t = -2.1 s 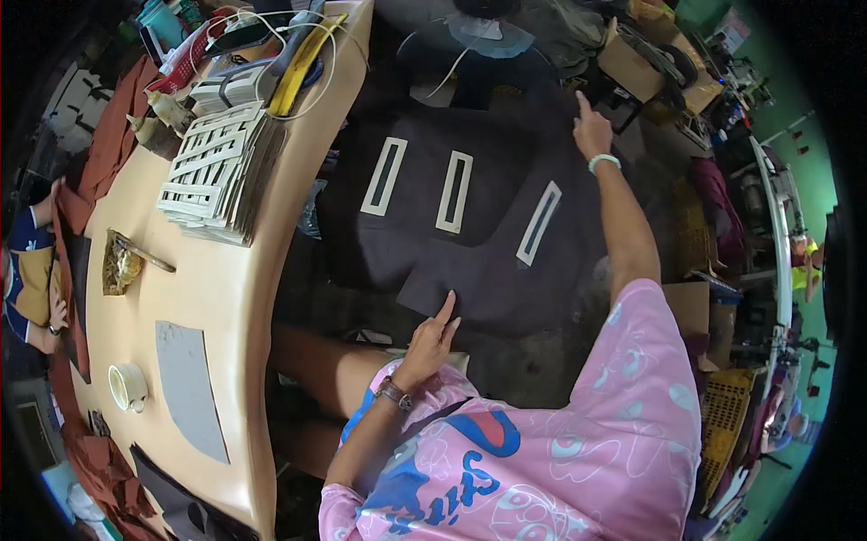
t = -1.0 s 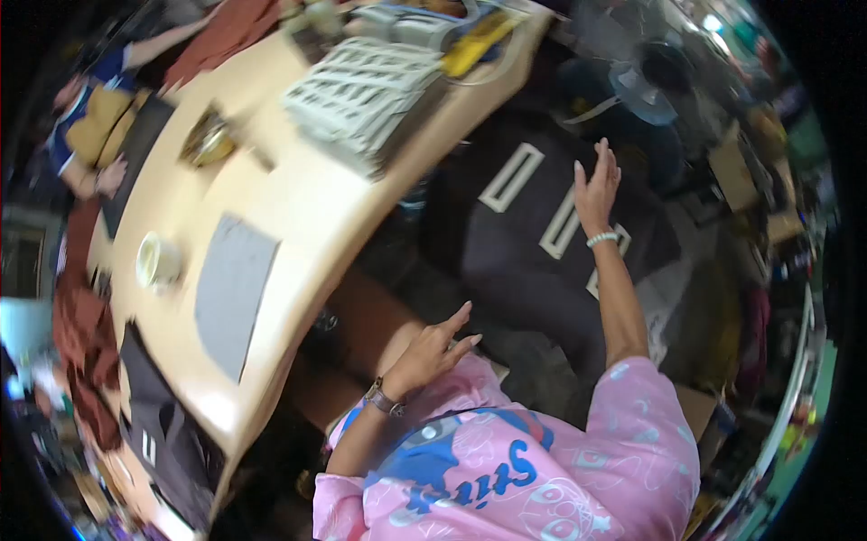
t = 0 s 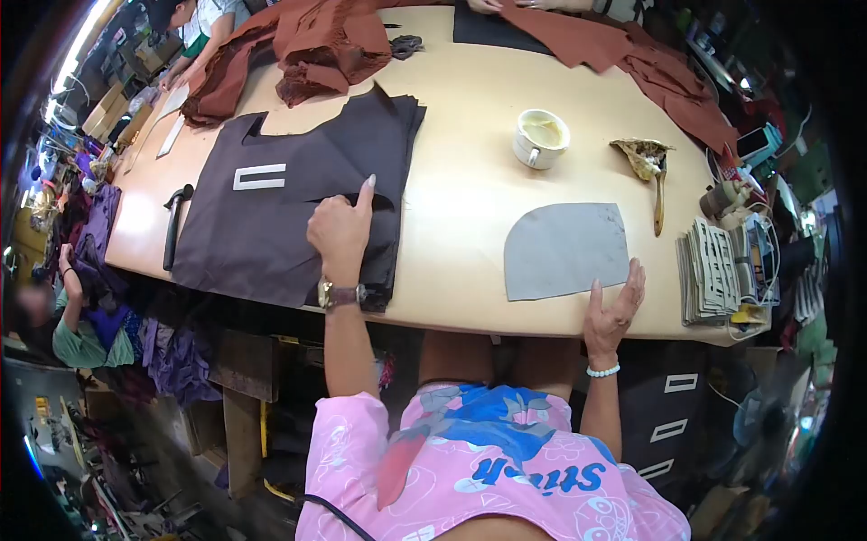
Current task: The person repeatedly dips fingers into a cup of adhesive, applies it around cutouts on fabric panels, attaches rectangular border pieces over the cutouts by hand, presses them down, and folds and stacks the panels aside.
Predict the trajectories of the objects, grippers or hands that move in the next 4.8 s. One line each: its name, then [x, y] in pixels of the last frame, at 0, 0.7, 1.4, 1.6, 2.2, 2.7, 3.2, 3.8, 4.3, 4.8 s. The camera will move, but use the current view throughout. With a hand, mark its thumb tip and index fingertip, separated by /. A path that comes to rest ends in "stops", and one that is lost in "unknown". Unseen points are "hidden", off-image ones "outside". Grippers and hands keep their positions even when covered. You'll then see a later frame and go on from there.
dark fabric panel with rectangular border: [284, 210] [328, 221] [540, 274] [559, 277] stops
left hand: [362, 188]/[343, 204] [440, 202]/[430, 206] [506, 275]/[491, 233] [519, 291]/[503, 244] [531, 301]/[517, 254] stops
right hand: [598, 283]/[636, 260] [497, 280]/[531, 226] [652, 248]/[669, 228] [664, 244]/[682, 223] [578, 178]/[595, 141] [527, 142]/[553, 138] [599, 198]/[575, 185] [622, 270]/[612, 239] [614, 264]/[617, 235] [603, 265]/[597, 232]

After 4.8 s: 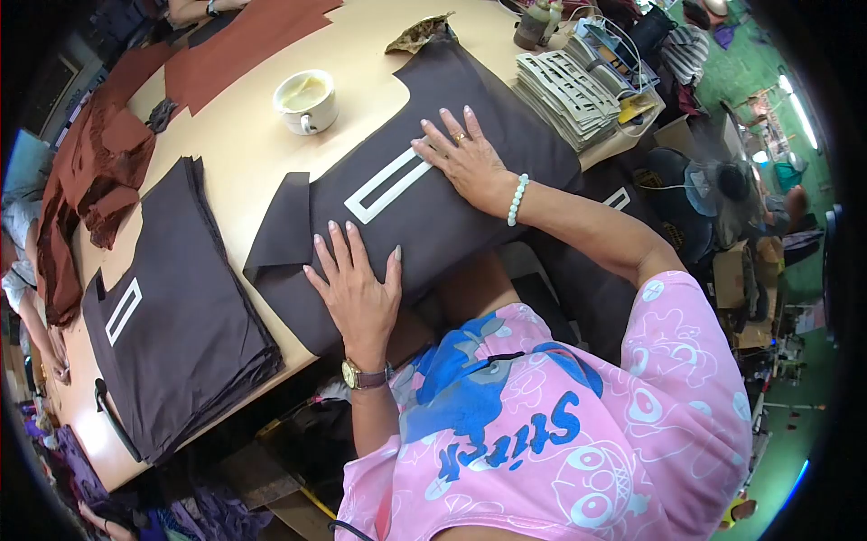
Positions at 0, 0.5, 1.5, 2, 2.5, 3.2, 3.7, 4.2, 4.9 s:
dark fabric panel with rectangular border: [413, 208] [415, 205] [419, 198] [455, 199] [602, 315] [612, 252] [601, 218] [608, 222] [608, 222]
left hand: [394, 253]/[347, 226] [350, 266]/[289, 243] [262, 257]/[241, 241] [270, 295]/[258, 258] [556, 319]/[583, 287] [552, 263]/[564, 228] [532, 223]/[530, 191] [547, 264]/[536, 225] [213, 303]/[186, 287]
right hand: [445, 165]/[416, 141] [392, 209]/[360, 186] [482, 87]/[493, 48] [552, 105]/[571, 66] [700, 308]/[715, 281] [662, 191]/[671, 177] [641, 162]/[651, 146] [641, 162]/[666, 158] [464, 165]/[491, 117]

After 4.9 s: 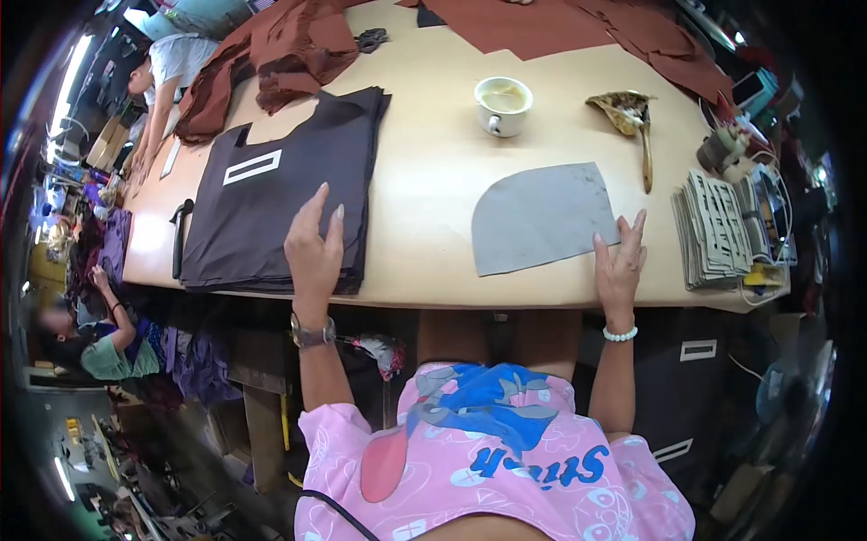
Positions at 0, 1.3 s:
dark fabric panel with rectangular border: [271, 200] [340, 223]
left hand: [339, 211]/[326, 185] [456, 282]/[458, 251]
right hand: [599, 238]/[641, 211] [475, 226]/[486, 155]

